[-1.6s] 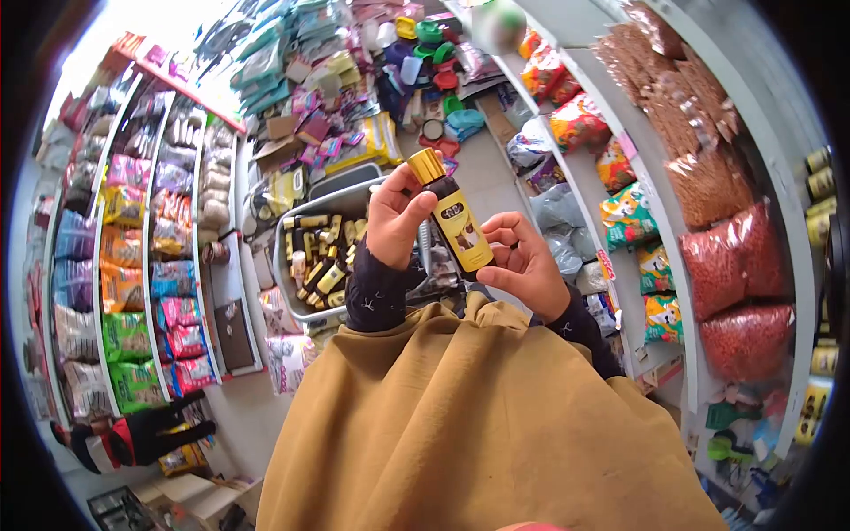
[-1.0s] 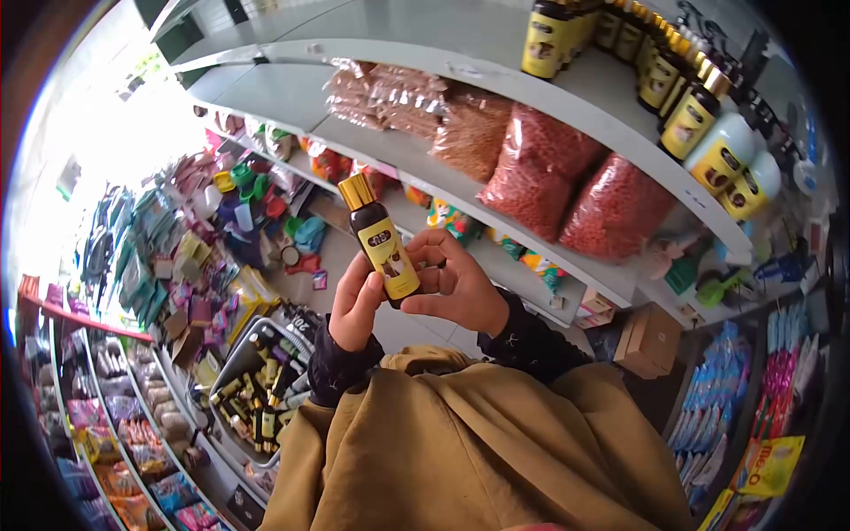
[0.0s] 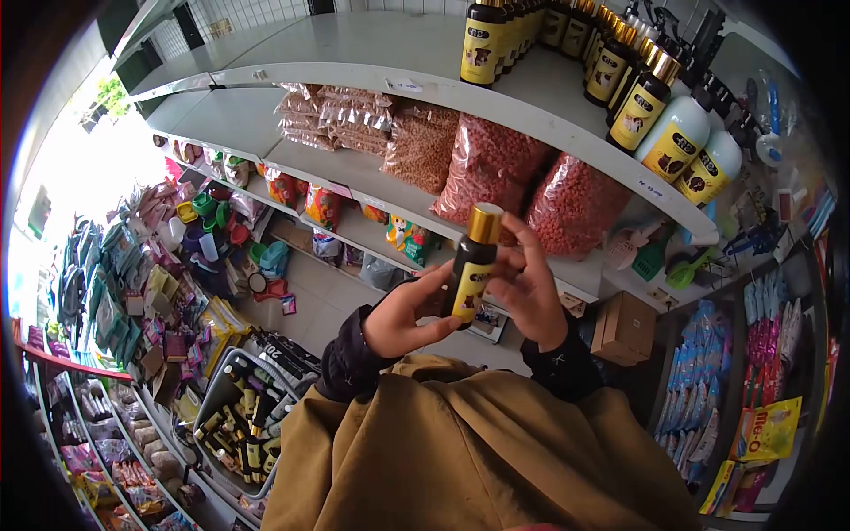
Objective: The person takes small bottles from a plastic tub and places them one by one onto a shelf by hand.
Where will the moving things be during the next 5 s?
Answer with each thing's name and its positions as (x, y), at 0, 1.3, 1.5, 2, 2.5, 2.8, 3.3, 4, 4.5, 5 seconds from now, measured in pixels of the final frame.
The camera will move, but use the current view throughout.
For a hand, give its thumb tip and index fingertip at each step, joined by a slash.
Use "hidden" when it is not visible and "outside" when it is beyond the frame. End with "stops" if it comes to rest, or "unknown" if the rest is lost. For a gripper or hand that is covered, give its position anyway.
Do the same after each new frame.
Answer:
dark bottle with yellow label and gold cap: (474, 265) (600, 57) (604, 63) (610, 73) stops
left hand: (457, 318)/(461, 259) (569, 159)/(576, 145) (566, 160)/(576, 145) (563, 163)/(576, 150) (563, 165)/(574, 152) (566, 169)/(577, 154) (544, 196)/(552, 173) (277, 411)/(270, 405) (275, 450)/(269, 448) (266, 463)/(254, 462)
right hand: (487, 292)/(495, 227) (613, 11)/(608, 2) (619, 27)/(615, 20) (625, 37)/(627, 29) (622, 37)/(608, 21) (626, 44)/(625, 30) (635, 15)/outside (271, 357)/(275, 358) (288, 418)/(277, 416) (283, 425)/(272, 422)

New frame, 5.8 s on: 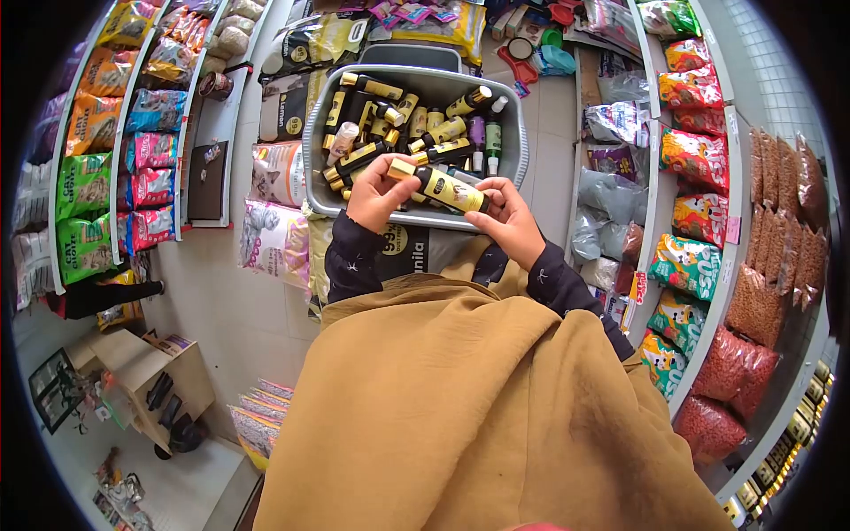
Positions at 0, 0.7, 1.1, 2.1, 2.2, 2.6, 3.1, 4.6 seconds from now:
dark bottle with yellow label and gold cap: (440, 187) (509, 175) (679, 285) hidden hidden (793, 438) hidden hidden
left hand: (420, 187)/(417, 168) (490, 167)/(495, 137) (675, 292)/(680, 276) (746, 465)/(757, 471) (744, 463)/(756, 475) (745, 458)/(758, 470) stops
right hand: (470, 215)/(475, 186) (515, 251)/(539, 210) (658, 354)/(689, 326) unknown

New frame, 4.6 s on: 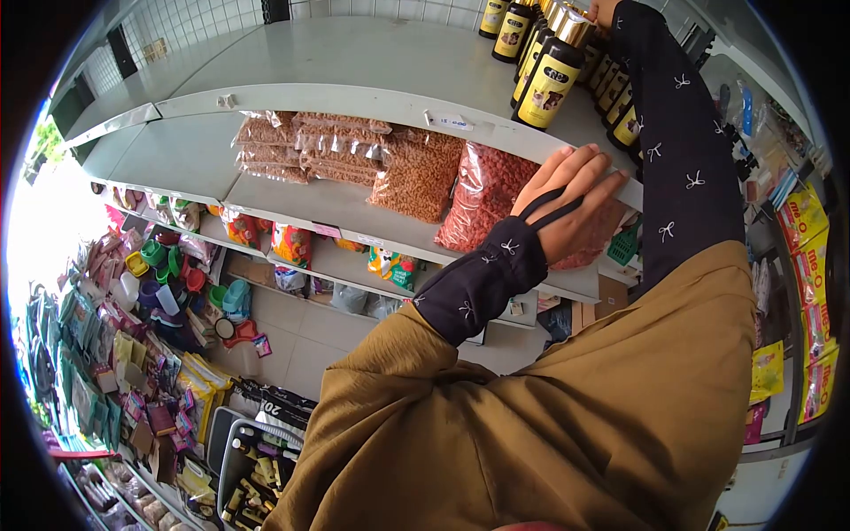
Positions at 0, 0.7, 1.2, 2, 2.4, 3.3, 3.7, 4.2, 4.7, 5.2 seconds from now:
dark bottle with yellow label and gold cap: hidden hidden hidden hidden hidden (289, 475) (291, 502) (329, 483) (505, 358) (631, 341)
left hand: (592, 213)/(624, 176) (591, 213)/(623, 176) (587, 226)/(621, 185) (343, 490)/(335, 483) (334, 506)/(327, 504) (289, 485)/(284, 490) (286, 521)/(276, 514) (290, 488)/(267, 461) (487, 399)/(477, 351) (589, 396)/(593, 330)
right hand: (594, 37)/(597, 33) (598, 30)/(599, 23) outside (335, 450)/(330, 446) (348, 482)/(332, 479) (356, 487)/(335, 486) (329, 481)/(319, 475) (352, 485)/(322, 469) (505, 389)/(497, 339) (686, 312)/(674, 263)

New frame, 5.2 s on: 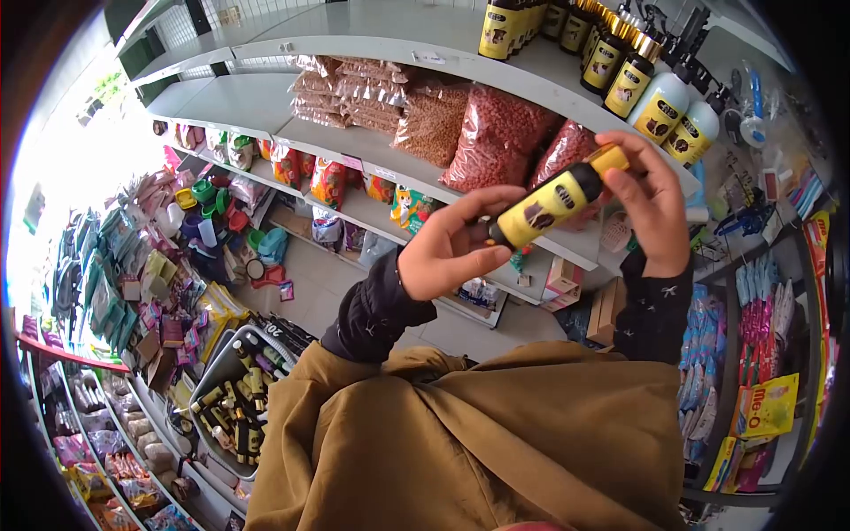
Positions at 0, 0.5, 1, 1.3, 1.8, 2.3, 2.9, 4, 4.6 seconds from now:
dark bottle with yellow label and gold cap: (555, 200) (589, 95) (564, 9) hidden hidden hidden hidden hidden hidden
left hand: (509, 252)/(518, 192) (534, 168)/(529, 105) (546, 133)/(556, 83) (535, 116)/(551, 81) (538, 112)/(551, 80) (530, 108)/(549, 81) (528, 107)/(549, 80) (302, 429)/(303, 428) (248, 444)/(240, 458)
right hand: (612, 170)/(599, 134) (646, 61)/(620, 35) outside outside outside outside outside (304, 379)/(304, 378) (292, 396)/(286, 392)

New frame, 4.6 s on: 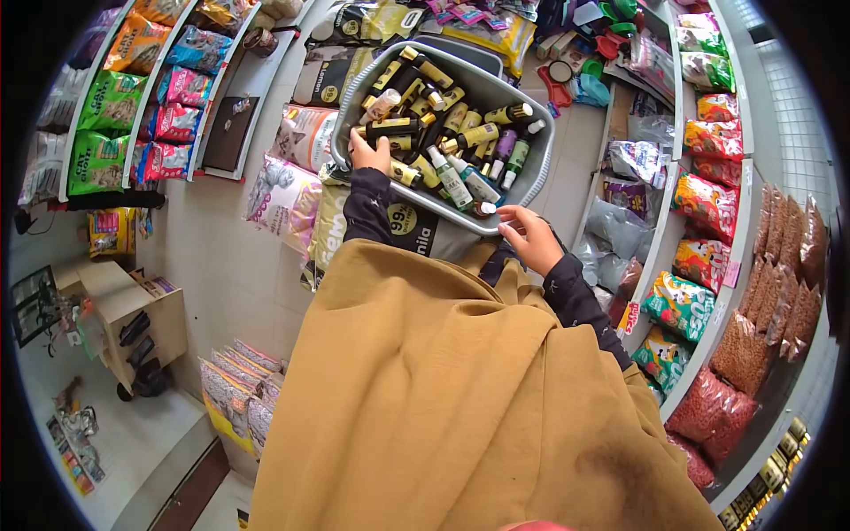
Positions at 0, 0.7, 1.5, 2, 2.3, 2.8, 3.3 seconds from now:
dark bottle with yellow label and gold cap: hidden hidden (415, 133) (499, 169) (591, 215) (714, 344) (713, 495)
left hand: (383, 135)/(355, 127) (385, 130)/(368, 128) (419, 128)/(412, 127) (501, 151)/(494, 157) (591, 182)/(591, 189) (688, 369)/(699, 346) (693, 487)/(705, 471)
right hand: (502, 226)/(501, 211) (501, 227)/(498, 216) (519, 231)/(517, 220) (540, 224)/(533, 206) (593, 260)/(595, 216) (692, 382)/(719, 343) (714, 520)/(746, 504)

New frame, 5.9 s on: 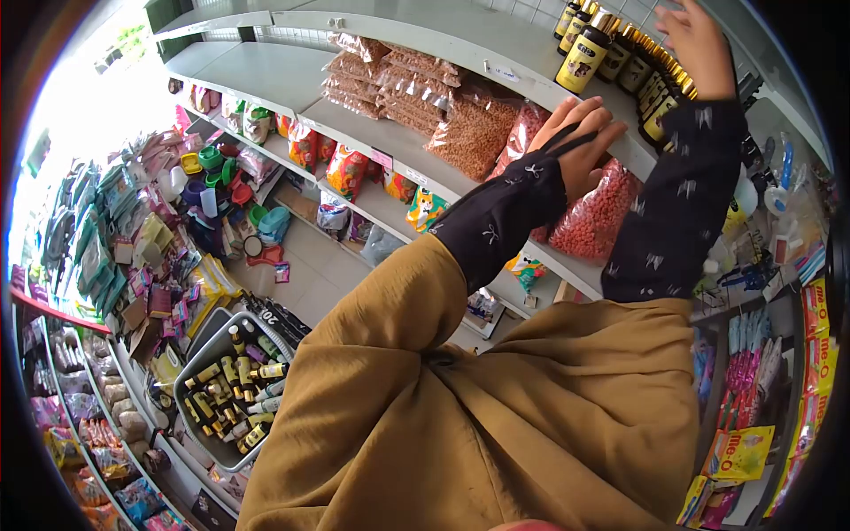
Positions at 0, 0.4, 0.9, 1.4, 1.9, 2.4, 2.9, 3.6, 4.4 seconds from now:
dark bottle with yellow label and gold cap: (248, 439) (248, 439) (248, 439) (248, 439) (248, 439) (248, 439) (255, 429) (246, 414) (304, 302)
left hand: (602, 163)/(625, 127) (462, 249)/(453, 240) (284, 396)/(283, 396) (249, 437)/(240, 436) (262, 415)/(253, 422) (266, 429)/(247, 417) (260, 427)/(249, 429) (233, 375)/(255, 392) (301, 293)/(304, 271)
right hand: (663, 17)/(665, 6) (471, 201)/(462, 184) (304, 397)/(290, 388) (289, 398)/(277, 393) (293, 400)/(283, 397) (297, 386)/(290, 384) (298, 381)/(292, 379) (284, 404)/(268, 390) (574, 451)/(541, 439)

